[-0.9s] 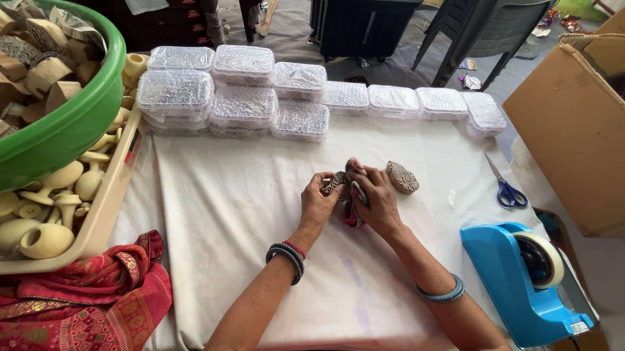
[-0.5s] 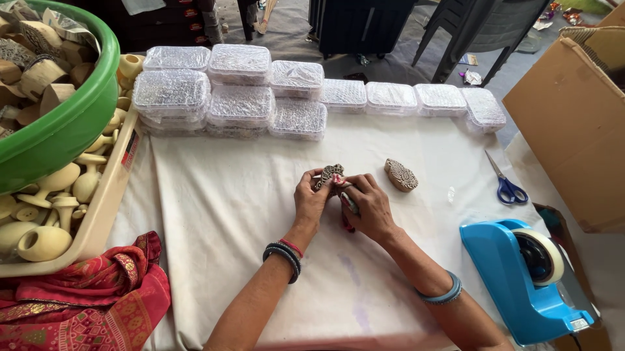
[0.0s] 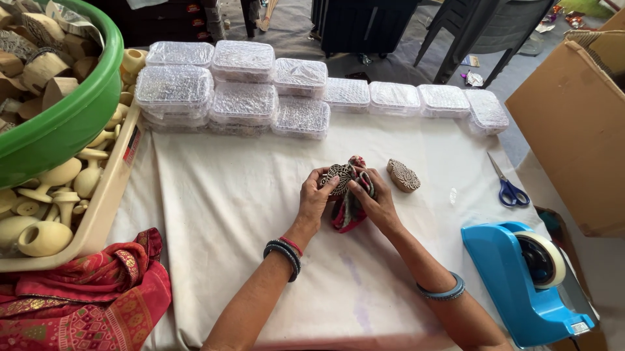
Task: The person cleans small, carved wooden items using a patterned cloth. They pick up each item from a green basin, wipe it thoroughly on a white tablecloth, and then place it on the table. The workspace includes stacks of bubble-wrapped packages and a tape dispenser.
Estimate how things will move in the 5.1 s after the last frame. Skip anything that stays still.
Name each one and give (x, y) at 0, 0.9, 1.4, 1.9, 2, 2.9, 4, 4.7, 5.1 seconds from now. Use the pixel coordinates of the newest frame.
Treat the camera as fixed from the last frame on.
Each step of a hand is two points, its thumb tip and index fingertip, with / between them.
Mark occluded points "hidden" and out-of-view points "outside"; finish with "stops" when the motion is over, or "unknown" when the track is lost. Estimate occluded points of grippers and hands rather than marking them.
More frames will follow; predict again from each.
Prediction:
small red and green patterned cloth: (353, 198) (354, 215) (351, 197) (354, 201) stops
right hand: (350, 183)/(351, 169) (347, 185)/(343, 190) (339, 194)/(353, 162) (344, 191)/(353, 173) (344, 190)/(354, 172) (338, 195)/(349, 176) (342, 194)/(355, 191) (343, 199)/(354, 167) (339, 202)/(350, 177)

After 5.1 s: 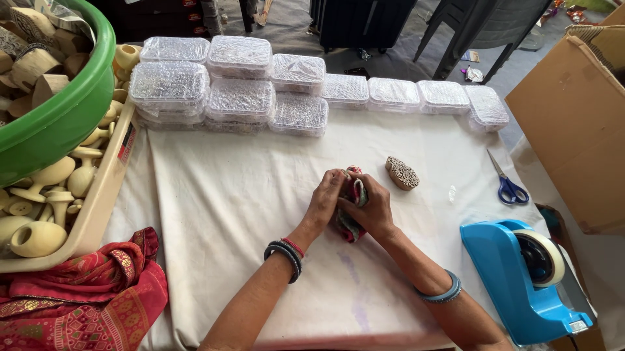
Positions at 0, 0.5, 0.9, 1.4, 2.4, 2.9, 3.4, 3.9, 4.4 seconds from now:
carved wooden printing block: (343, 186) (331, 181) (326, 183) (324, 183) (346, 188) (341, 187) (330, 181) (330, 179) (336, 183)
small red and green patterned cloth: (353, 204) (337, 208) (340, 210) (340, 208) (352, 210) (346, 205) (353, 201) (339, 210) (350, 205)
left hand: (341, 173)/(346, 173) (316, 167)/(334, 183) (313, 164)/(338, 171) (310, 162)/(336, 170) (338, 178)/(344, 173) (331, 170)/(345, 168) (320, 164)/(328, 165) (327, 165)/(333, 175) (328, 169)/(338, 173)
right hand: (339, 200)/(350, 174) (333, 210)/(328, 186) (333, 200)/(334, 176) (335, 200)/(332, 179) (335, 211)/(344, 169) (336, 207)/(345, 166) (347, 191)/(349, 169) (337, 205)/(336, 187) (332, 203)/(346, 172)

